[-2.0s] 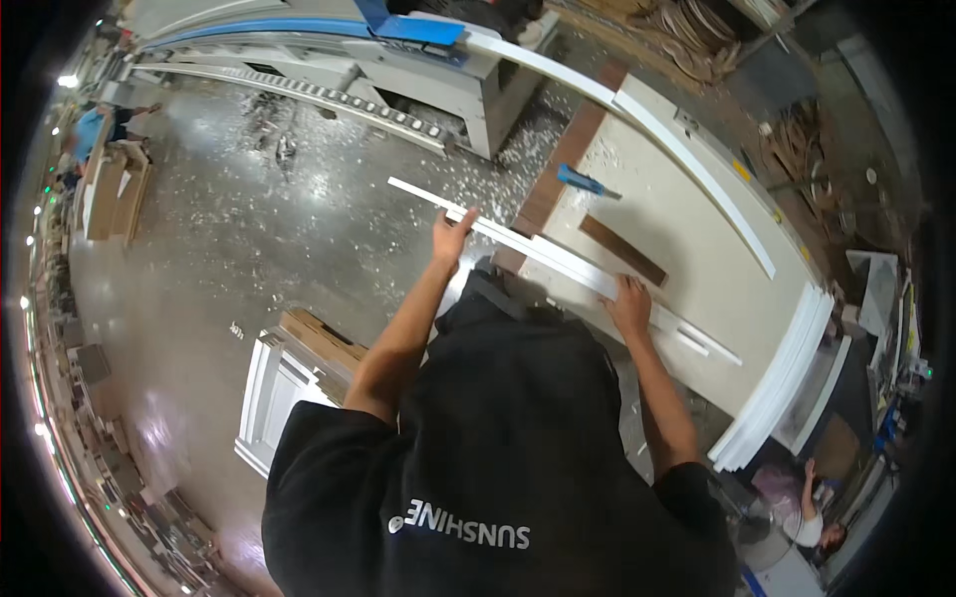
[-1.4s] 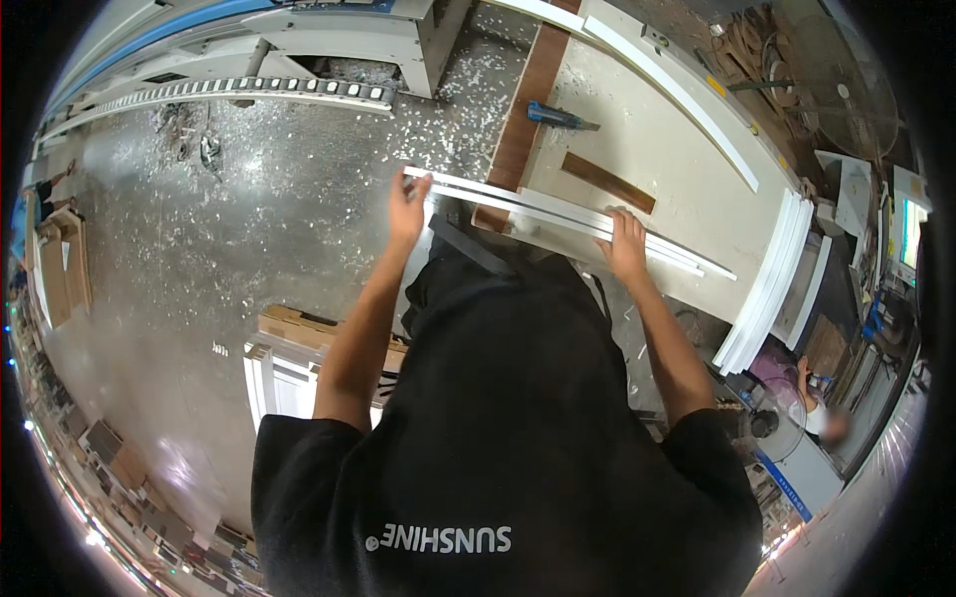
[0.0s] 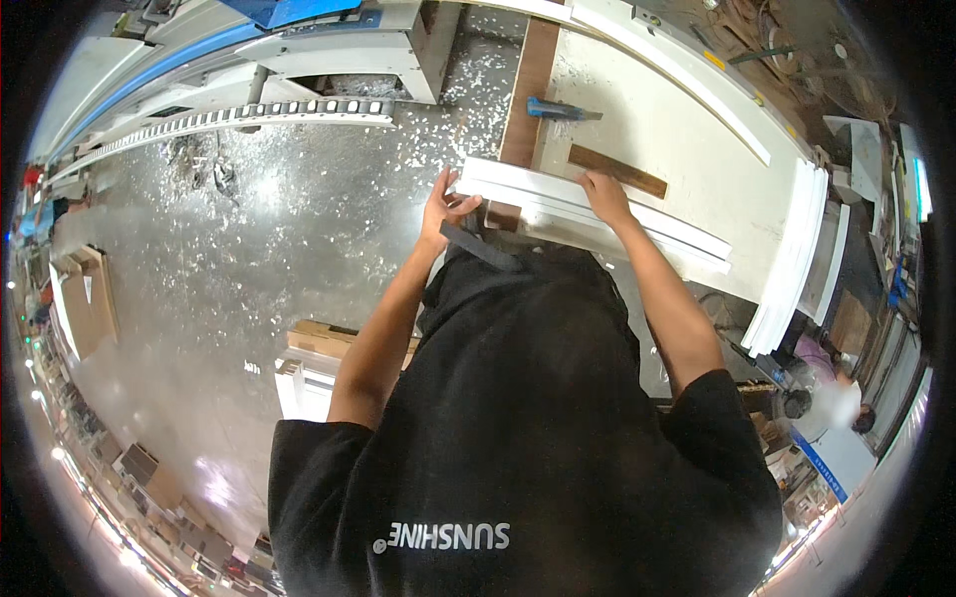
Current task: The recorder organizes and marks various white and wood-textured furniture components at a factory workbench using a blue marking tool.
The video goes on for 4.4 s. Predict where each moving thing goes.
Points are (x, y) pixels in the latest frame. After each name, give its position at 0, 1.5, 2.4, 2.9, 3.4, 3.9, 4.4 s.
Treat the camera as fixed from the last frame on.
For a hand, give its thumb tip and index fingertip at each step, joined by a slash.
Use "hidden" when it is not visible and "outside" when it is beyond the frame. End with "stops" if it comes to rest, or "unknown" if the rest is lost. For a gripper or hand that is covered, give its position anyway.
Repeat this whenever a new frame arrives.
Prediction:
bundle of long white strips: (583, 203) (593, 216) (586, 211) (573, 206) (602, 231) (595, 211) (588, 211)
left hand: (479, 197)/(446, 168) (438, 186)/(428, 172) (431, 177)/(422, 167) (455, 171)/(432, 161) (469, 173)/(449, 158) (589, 172)/(598, 148) (578, 169)/(578, 141)
right hand: (577, 175)/(579, 180) (571, 219)/(582, 189) (698, 250)/(706, 245) (690, 251)/(695, 239) (713, 256)/(729, 246) (591, 227)/(603, 199) (599, 230)/(610, 204)

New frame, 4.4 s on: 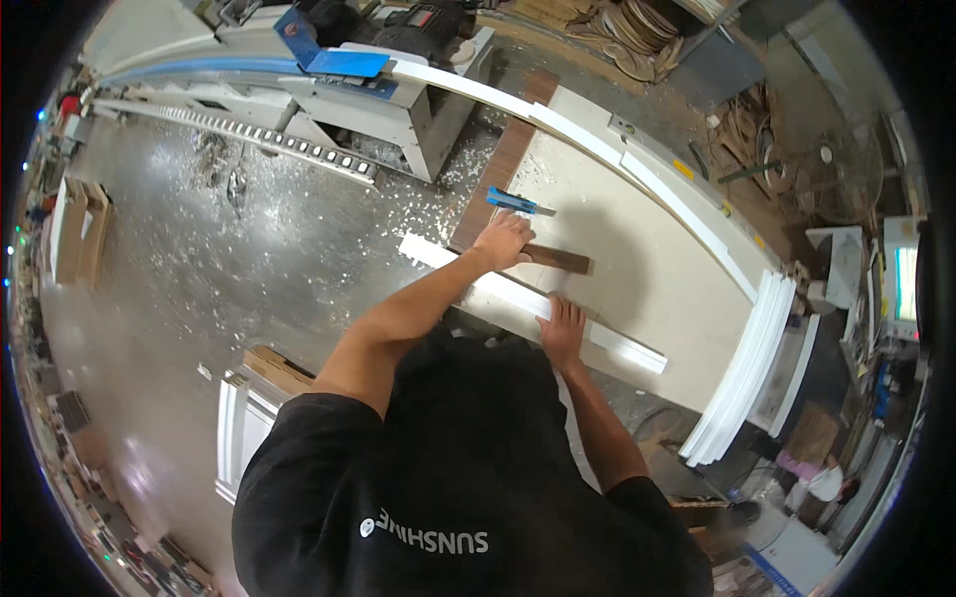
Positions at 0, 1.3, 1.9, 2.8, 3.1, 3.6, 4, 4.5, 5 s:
bundle of long white strips: (530, 300) (489, 282) (500, 267) (545, 304) (545, 308) (539, 315) (444, 336) (335, 370) (266, 388)
blue-handled tool: (515, 201) (405, 252) (408, 211) (370, 242) (374, 258) (314, 298) (276, 359) (283, 429) (345, 487)
left hand: (527, 259)/(532, 234) (423, 262)/(425, 255) (445, 239)/(429, 210) (382, 237)/(377, 247) (374, 246)/(375, 257) (303, 281)/(310, 288) (275, 344)/(279, 342) (282, 411)/(292, 407) (341, 474)/(349, 470)
right hand: (538, 320)/(552, 296) (440, 268)/(449, 244) (458, 256)/(465, 233) (563, 326)/(572, 302) (568, 332)/(574, 309) (587, 327)/(587, 309) (548, 334)/(545, 315) (403, 342)/(386, 330) (287, 372)/(277, 356)

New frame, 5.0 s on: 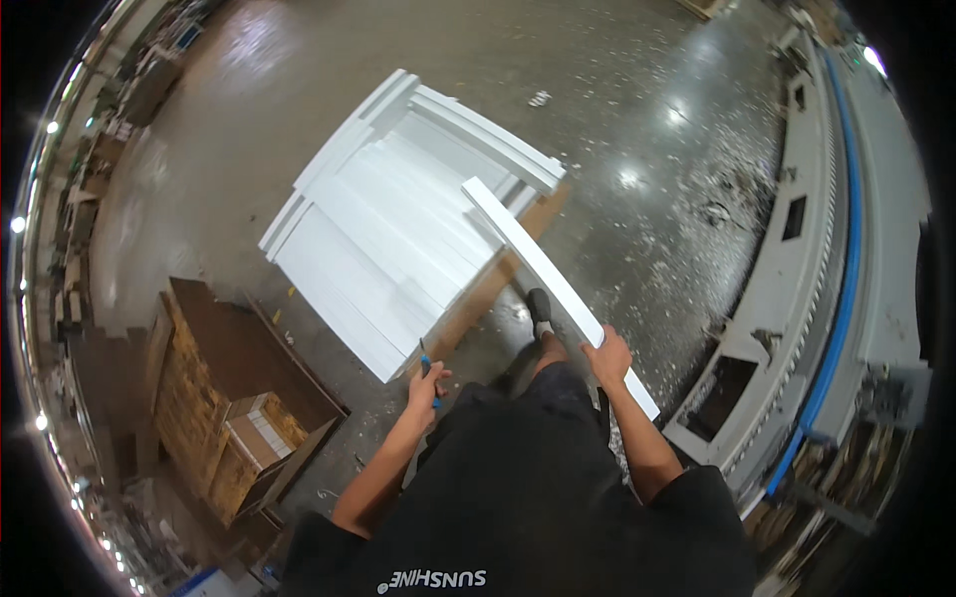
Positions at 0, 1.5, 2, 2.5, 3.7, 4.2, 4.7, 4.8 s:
bundle of long white strips: (565, 293) (464, 193) (455, 194) (441, 201) (455, 196) (453, 187) (462, 192) (461, 194)
blue-handled tool: (427, 372) (454, 437) (464, 421) (459, 397) (461, 383) (461, 388) stops
left hand: (441, 363)/(442, 366) (461, 429)/(464, 429) (468, 412)/(472, 414) (465, 388)/(469, 392) (467, 374)/(471, 377) (467, 379)/(471, 382) stops
right hand: (584, 345)/(602, 332) (455, 219)/(472, 200) (452, 223)/(468, 204) (445, 220)/(459, 204) (452, 215)/(466, 200) (453, 211)/(464, 195) (461, 214)/(473, 197) (460, 216)/(472, 198)

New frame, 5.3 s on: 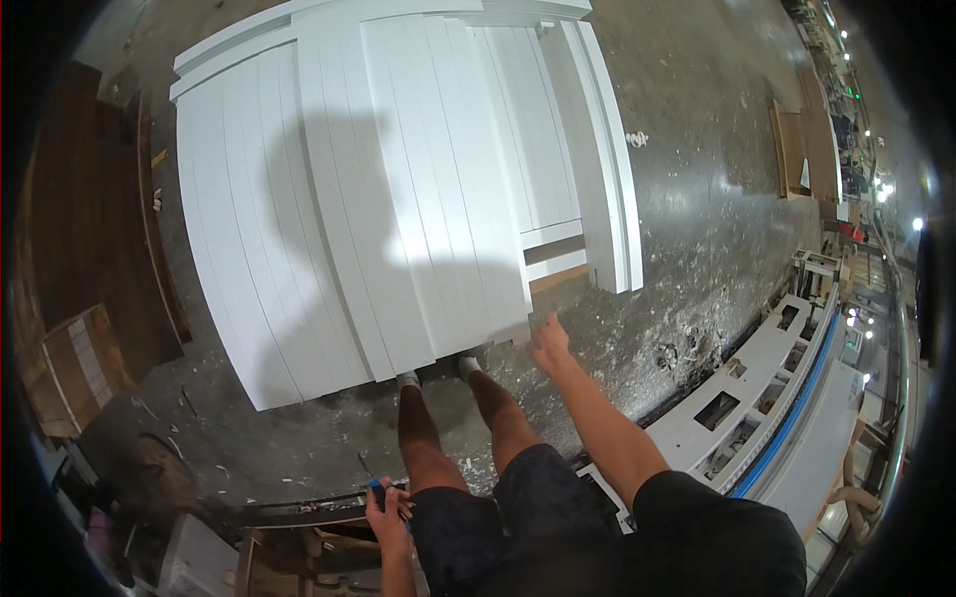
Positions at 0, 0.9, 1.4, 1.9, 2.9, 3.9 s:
blue-handled tool: (376, 490) (387, 496) (393, 500) (462, 510) outside outside
right hand: (544, 314)/(527, 318) (538, 309)/(505, 304) (517, 339)/(517, 332) (610, 330)/(603, 324) (381, 445)/(390, 425) (213, 525)/(212, 520)

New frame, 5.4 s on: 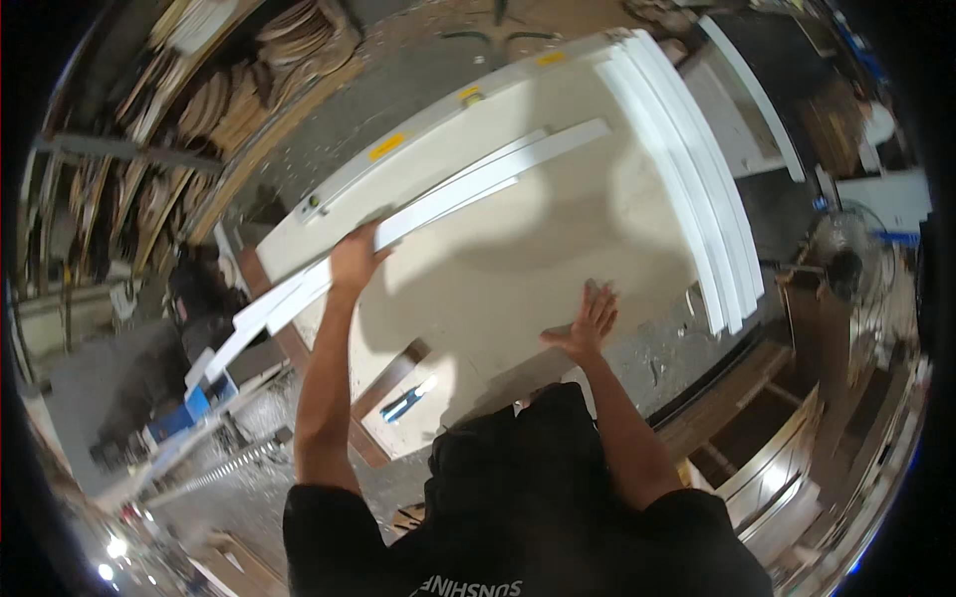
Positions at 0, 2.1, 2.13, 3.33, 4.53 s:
bundle of long white strips: (411, 219) (491, 387) (494, 384) (412, 426) (433, 406)
left hand: (389, 251)/(375, 222) (475, 394)/(458, 379) (475, 392)/(459, 377) (399, 432)/(368, 420) (371, 431)/(350, 427)
right hand: (540, 335)/(592, 283) (513, 375)/(498, 358) (515, 374)/(500, 357) (465, 393)/(447, 377) (490, 377)/(474, 353)

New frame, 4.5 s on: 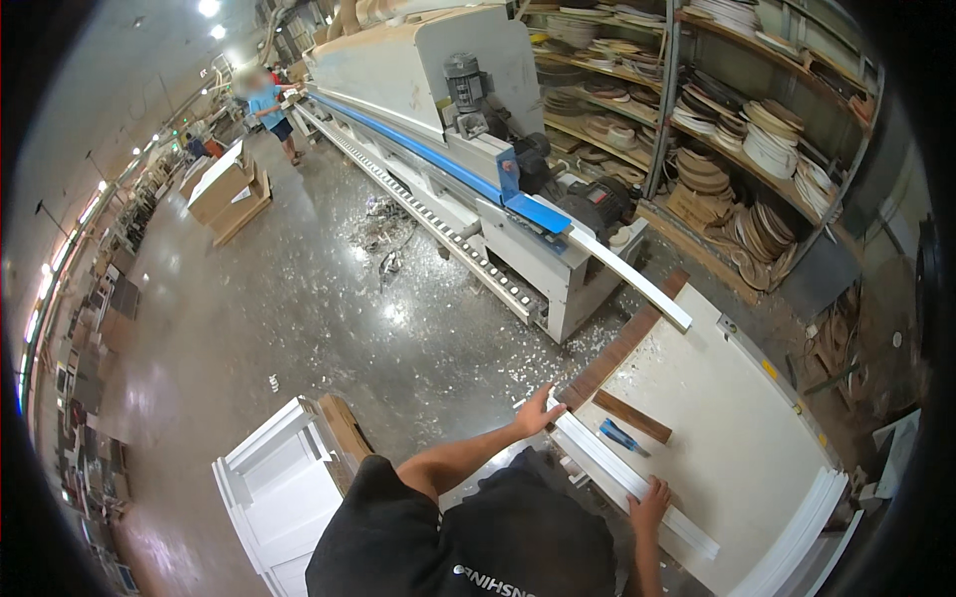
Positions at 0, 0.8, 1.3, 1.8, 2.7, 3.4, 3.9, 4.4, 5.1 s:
bundle of long white strips: (605, 460) (608, 463) (607, 469) (614, 460) (616, 474) (622, 472) stops
single white strip: (615, 266) (615, 266) (615, 266) (615, 266) (615, 266) (621, 273) (659, 333) (663, 461) (645, 476)
left hand: (563, 407)/(549, 382) (553, 390)/(529, 374) (532, 375)/(521, 364) (550, 422)/(561, 394) (548, 432)/(560, 403) (609, 277)/(614, 248) (648, 341)/(658, 323) (647, 466)/(664, 454) (587, 445)/(593, 431)
right hand: (628, 498)/(652, 479) (626, 504)/(658, 484) (772, 557)/(775, 572) (620, 492)/(648, 469) (671, 521)/(704, 508) (610, 480)/(626, 465) (615, 470)/(624, 456) (641, 487)/(656, 471) (643, 505)/(677, 489)

